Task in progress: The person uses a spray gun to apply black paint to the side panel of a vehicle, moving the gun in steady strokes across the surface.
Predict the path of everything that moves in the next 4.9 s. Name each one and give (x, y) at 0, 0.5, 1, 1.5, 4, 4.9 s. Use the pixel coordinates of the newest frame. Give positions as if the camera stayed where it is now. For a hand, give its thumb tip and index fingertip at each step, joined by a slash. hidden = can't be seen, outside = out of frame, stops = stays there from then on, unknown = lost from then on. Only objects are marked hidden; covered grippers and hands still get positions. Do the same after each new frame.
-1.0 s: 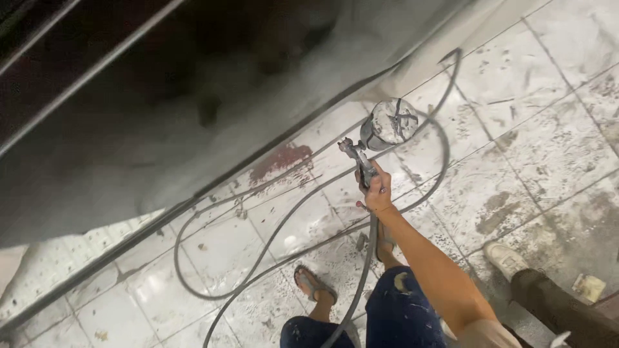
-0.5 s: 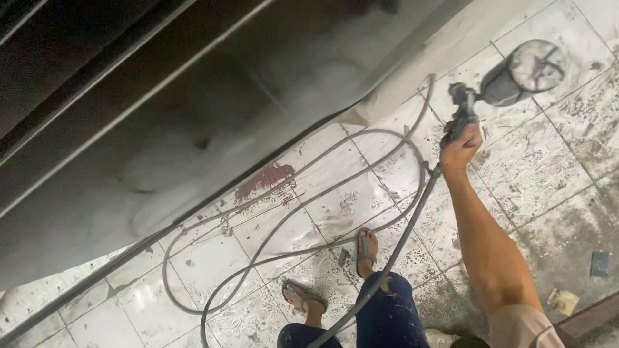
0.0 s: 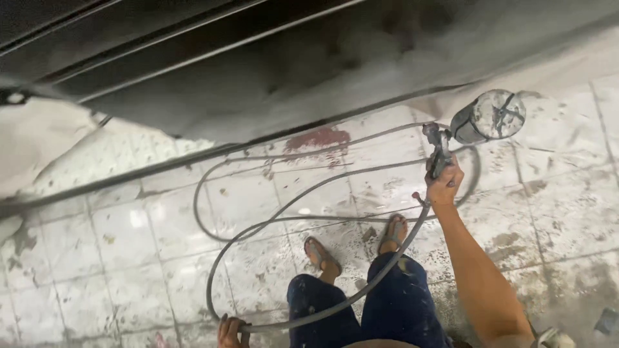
spray gun with paint cup: (458, 135) (282, 171) (461, 148) outside hidden (288, 165)
long gray air hose: (290, 205) (274, 215) (323, 189) (345, 177) (301, 203) (290, 198)
left hand: (245, 327)/(240, 329) outside (251, 322)/(247, 317) (307, 298)/(300, 298) (324, 273)/(316, 263) outside
right hand: (450, 163)/(432, 155) (290, 199)/(285, 198) (463, 172)/(437, 176) outside unknown

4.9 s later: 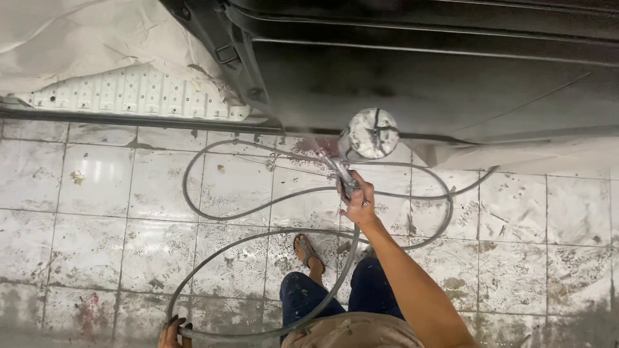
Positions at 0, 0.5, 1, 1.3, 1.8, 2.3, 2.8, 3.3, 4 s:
spray gun with paint cup: (354, 157) (522, 177) outside outside (514, 166) (341, 130) (559, 162) outside (609, 143)
long gray air hose: (300, 192) (339, 192) (384, 191) (384, 186) (323, 188) (298, 195) (350, 192) (380, 192) (330, 194)
right hand: (357, 191)/(336, 186) (512, 197)/(478, 204) outside outside (515, 198)/(478, 189) (350, 169)/(326, 170) (568, 197)/(498, 194) outside (606, 179)/(550, 173)

